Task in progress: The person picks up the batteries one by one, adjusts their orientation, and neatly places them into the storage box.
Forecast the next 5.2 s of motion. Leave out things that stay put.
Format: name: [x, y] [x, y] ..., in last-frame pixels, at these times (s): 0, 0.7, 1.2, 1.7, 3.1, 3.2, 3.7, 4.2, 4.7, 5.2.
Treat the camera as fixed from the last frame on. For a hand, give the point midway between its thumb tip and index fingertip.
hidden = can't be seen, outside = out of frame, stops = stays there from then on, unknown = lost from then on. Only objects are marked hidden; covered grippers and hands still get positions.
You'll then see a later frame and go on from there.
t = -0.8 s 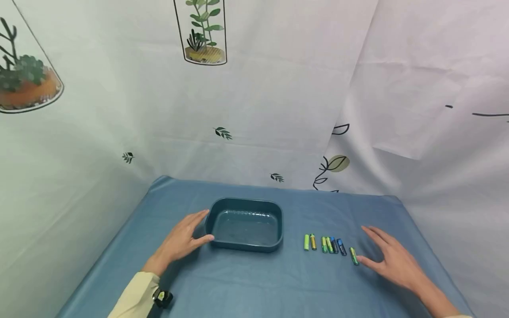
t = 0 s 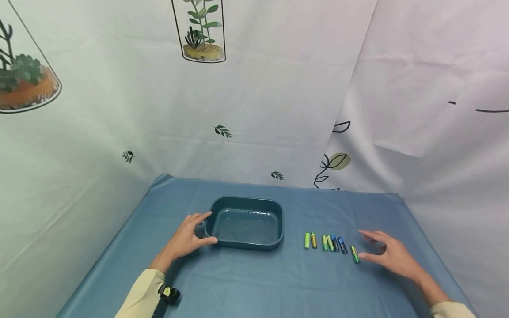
green and yellow battery: [355, 254] [355, 254] [355, 254] [355, 254] [353, 236] [350, 231] [335, 215] [313, 206] [294, 203] [280, 200]
right hand: [358, 245] [352, 250] [352, 254] [352, 257] [352, 240] [349, 236] [334, 219] [311, 209] [291, 207] [276, 203]

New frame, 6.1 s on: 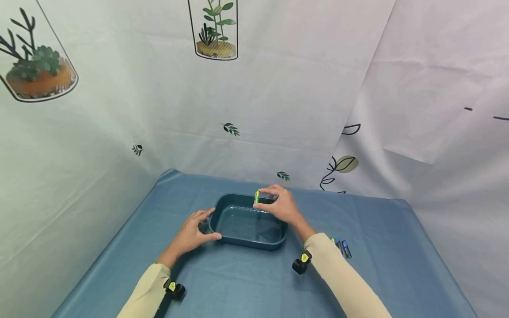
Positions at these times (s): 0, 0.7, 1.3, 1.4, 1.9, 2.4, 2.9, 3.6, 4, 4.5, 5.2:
green and yellow battery: [257, 198] [240, 203] [233, 205] [232, 206] [231, 205] [228, 208] [228, 209] [225, 211] [225, 214] stops
right hand: [253, 200] [234, 206] [227, 209] [226, 209] [225, 209] [221, 211] [220, 213] [218, 215] stops

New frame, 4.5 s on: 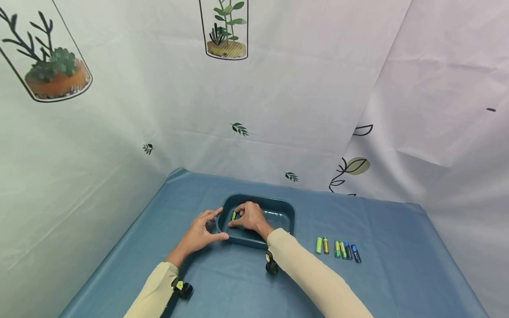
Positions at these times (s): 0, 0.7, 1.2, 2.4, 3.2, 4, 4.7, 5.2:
right hand: [226, 219] [227, 217] [243, 204] [333, 216] [355, 237] [355, 246] [354, 252] [355, 256]

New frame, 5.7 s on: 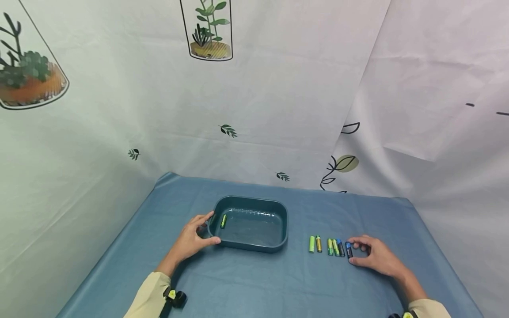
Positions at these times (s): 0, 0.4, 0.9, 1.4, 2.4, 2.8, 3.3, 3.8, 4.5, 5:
blue and black battery: [349, 250] [349, 246] [347, 232] [336, 222] [308, 208] [296, 206] [285, 205] [275, 204] [264, 204] [254, 205]
right hand: [346, 253] [347, 250] [345, 236] [333, 226] [305, 212] [293, 210] [282, 208] [272, 207] [259, 206] [249, 207]

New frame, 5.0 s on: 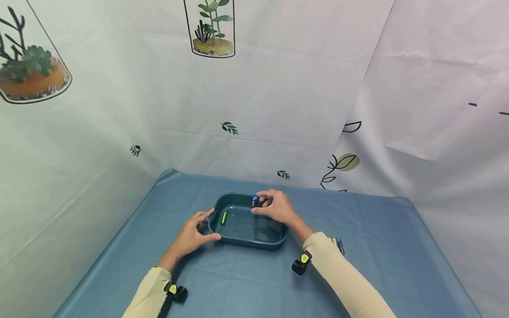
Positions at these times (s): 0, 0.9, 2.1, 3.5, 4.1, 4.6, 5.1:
blue and black battery: [254, 202] [243, 204] [231, 211] [228, 217] stops
right hand: [250, 205] [238, 206] [225, 213] [222, 219] [223, 219] [223, 213] [242, 204]

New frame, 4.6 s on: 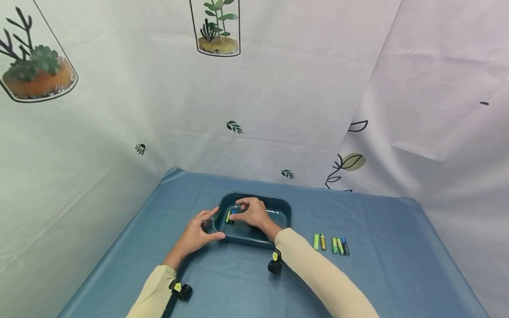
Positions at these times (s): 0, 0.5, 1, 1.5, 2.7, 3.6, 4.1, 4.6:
right hand: [227, 212] [247, 203] [295, 204] [335, 217] [344, 239] [343, 247] stops

